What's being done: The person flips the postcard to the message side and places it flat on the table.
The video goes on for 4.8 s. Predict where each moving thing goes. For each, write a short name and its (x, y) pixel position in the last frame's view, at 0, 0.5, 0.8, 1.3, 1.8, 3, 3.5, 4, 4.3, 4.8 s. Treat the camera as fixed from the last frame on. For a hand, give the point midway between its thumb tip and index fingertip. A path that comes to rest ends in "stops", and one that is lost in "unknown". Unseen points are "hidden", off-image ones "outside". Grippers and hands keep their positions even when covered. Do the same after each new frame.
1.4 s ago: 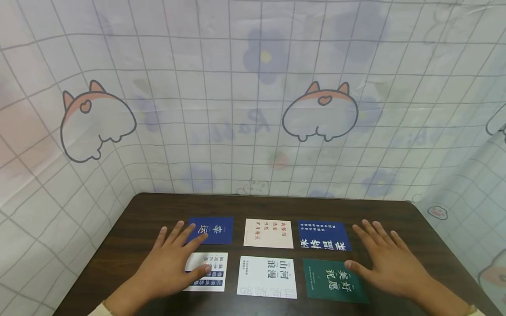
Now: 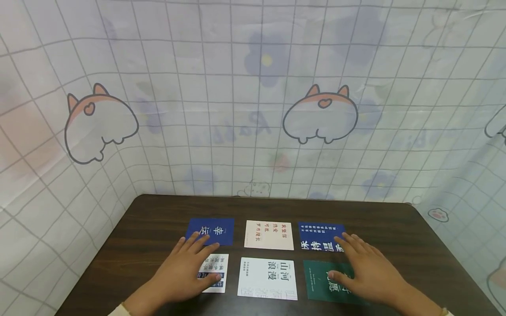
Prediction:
right hand: (327, 251) (322, 254) (320, 256) (315, 257) (310, 259) (300, 263) (295, 265) (291, 269) (290, 269) (288, 270)

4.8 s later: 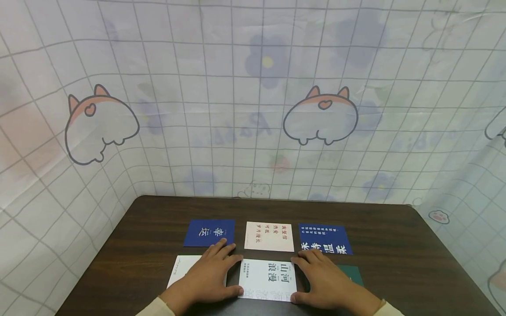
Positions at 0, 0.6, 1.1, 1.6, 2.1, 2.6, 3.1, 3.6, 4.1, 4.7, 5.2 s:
white postcard with green Chinese lettering: (268, 280) (268, 280) (268, 280) (268, 279) (269, 278) (269, 278) (270, 275) (271, 271) stops

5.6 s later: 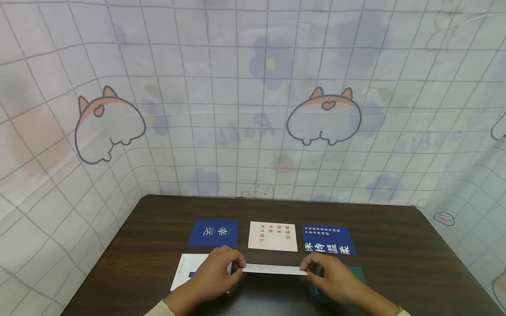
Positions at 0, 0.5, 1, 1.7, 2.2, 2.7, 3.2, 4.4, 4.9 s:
right hand: (300, 268) (301, 270) (299, 268) (295, 268) (293, 271) (291, 273) stops

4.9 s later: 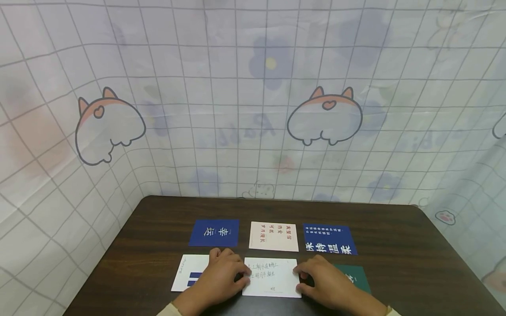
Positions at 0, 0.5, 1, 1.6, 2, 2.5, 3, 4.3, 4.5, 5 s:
left hand: (250, 273) (251, 272) (258, 268) (266, 271) (273, 272) (282, 274) (290, 273) (305, 273) (305, 273) (308, 271)
right hand: (293, 277) (293, 276) (298, 273) (306, 272) (311, 272) (320, 272) (326, 273) (342, 276) (345, 276) (350, 275)

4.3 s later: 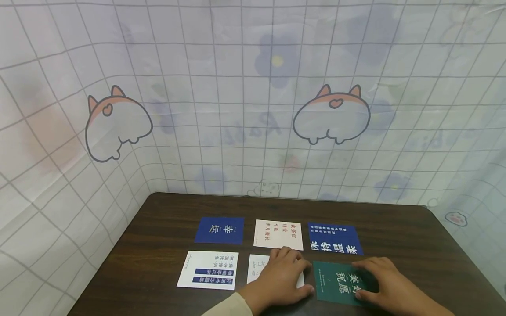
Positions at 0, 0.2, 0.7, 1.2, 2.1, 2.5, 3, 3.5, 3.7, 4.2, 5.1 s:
dark green postcard with white back: (345, 284) (345, 284) (345, 284) (345, 284) (345, 284) (344, 283) (344, 283) (344, 283) (345, 283) (346, 283) (346, 273)
left hand: (309, 272) (309, 273) (313, 270) (314, 270) (315, 272) (315, 271) (315, 271) (315, 271) (315, 270) (315, 270) (314, 258)
right hand: (347, 276) (350, 276) (356, 276) (360, 278) (360, 278) (361, 278) (361, 277) (361, 277) (362, 276) (362, 273) (366, 267)

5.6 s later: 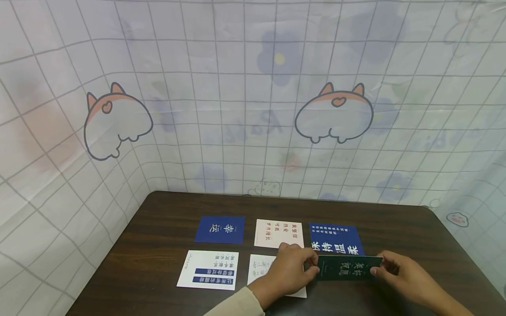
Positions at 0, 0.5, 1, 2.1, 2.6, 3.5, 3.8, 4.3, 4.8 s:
dark green postcard with white back: (349, 268) (349, 268) (348, 269) (344, 277) (344, 279) stops
left hand: (314, 263) (313, 261) (313, 262) (315, 271) (316, 275) (314, 277) (314, 278) (310, 273) (294, 265)
right hand: (366, 265) (368, 268) (372, 271) (362, 272) (361, 277) (360, 281) (360, 282) (357, 279) (345, 271)

